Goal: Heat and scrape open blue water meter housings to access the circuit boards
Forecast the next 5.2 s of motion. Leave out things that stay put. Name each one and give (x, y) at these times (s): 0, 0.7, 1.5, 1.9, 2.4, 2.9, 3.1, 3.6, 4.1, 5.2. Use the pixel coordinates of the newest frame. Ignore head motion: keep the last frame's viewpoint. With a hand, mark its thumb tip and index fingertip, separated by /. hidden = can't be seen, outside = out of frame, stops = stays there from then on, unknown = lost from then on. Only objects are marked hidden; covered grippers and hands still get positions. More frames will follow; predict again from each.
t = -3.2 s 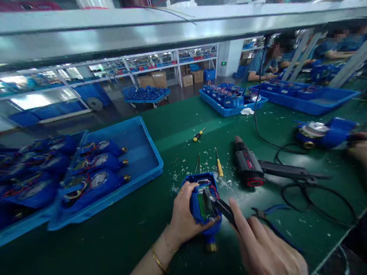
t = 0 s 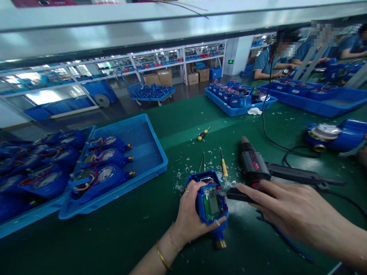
black utility knife: (240, 196) (230, 202) (229, 199) (247, 198) (247, 195) (236, 196) (231, 197) (256, 186) (257, 201) (249, 219)
left hand: (223, 219)/(208, 185) (220, 213)/(200, 182) (221, 215)/(201, 183) (219, 214)/(200, 182) (222, 215)/(205, 183) (220, 213)/(200, 182) (218, 213)/(199, 182) (219, 216)/(200, 181) (222, 216)/(199, 179) (220, 214)/(198, 178)
right hand: (261, 198)/(238, 185) (240, 211)/(232, 193) (235, 205)/(225, 188) (248, 207)/(240, 188) (248, 198)/(250, 208) (237, 199)/(237, 211) (233, 199)/(236, 216) (258, 192)/(254, 189) (269, 217)/(261, 194) (256, 235)/(252, 212)

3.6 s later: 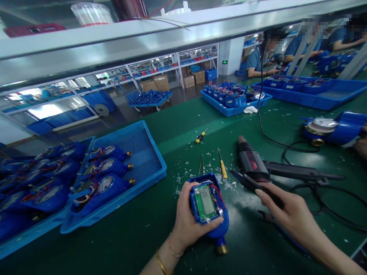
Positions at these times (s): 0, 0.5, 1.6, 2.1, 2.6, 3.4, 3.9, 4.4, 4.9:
black utility knife: (255, 186) (257, 202) (250, 221) (234, 202) (230, 203) (233, 206) (227, 205) stops
left hand: (219, 220)/(198, 186) (221, 220)/(197, 183) (219, 219)/(197, 183) (223, 218)/(200, 183) (222, 213)/(198, 183) (220, 206)/(195, 183) stops
right hand: (257, 193)/(254, 190) (271, 218)/(261, 195) (259, 238)/(253, 214) (243, 211)/(233, 190) (239, 215)/(231, 192) (238, 218)/(233, 194) (235, 213)/(227, 191) (231, 214)/(227, 192) (234, 216)/(229, 194)

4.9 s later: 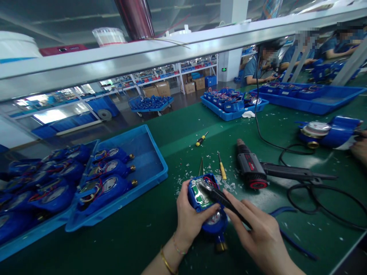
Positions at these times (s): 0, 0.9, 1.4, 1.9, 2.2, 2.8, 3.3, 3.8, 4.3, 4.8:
black utility knife: (224, 200) (223, 201) (217, 202) (217, 201) (218, 202) (227, 193) (252, 187) (236, 194) (237, 195) (256, 183)
left hand: (216, 203)/(193, 182) (216, 204)/(196, 185) (212, 202)/(194, 184) (211, 201)/(193, 183) (213, 200)/(192, 182) (212, 203)/(195, 180) (218, 209)/(201, 184) stops
right hand: (231, 212)/(226, 191) (226, 210)/(222, 191) (220, 210)/(220, 190) (220, 212)/(219, 191) (220, 211)/(219, 190) (233, 199)/(221, 184) (250, 194)/(243, 174) (243, 203)/(230, 184) (239, 201)/(230, 186) (257, 191)/(252, 171)

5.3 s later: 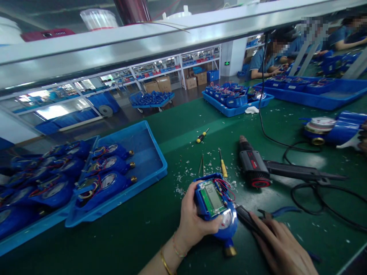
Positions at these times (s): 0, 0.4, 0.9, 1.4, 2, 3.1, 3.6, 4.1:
black utility knife: (250, 222) (248, 220) (250, 218) (255, 220) (267, 242) stops
left hand: (220, 218)/(201, 183) (217, 221)/(200, 184) (217, 220)/(201, 184) (216, 219)/(198, 183) (215, 217)/(201, 180) (206, 196)/(214, 169) (216, 179)/(223, 168) (210, 188)/(208, 175)
right hand: (259, 237)/(252, 214) (253, 237)/(249, 215) (255, 235)/(251, 217) (257, 232)/(251, 217) (230, 212)/(224, 195) (254, 201)/(242, 189) (227, 186)/(224, 168) (227, 193)/(225, 175)

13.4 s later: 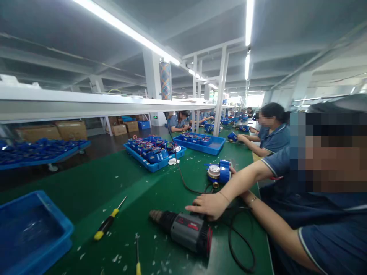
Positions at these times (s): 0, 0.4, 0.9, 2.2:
right hand: (216, 210)/(193, 179) (214, 207)/(194, 194) unknown

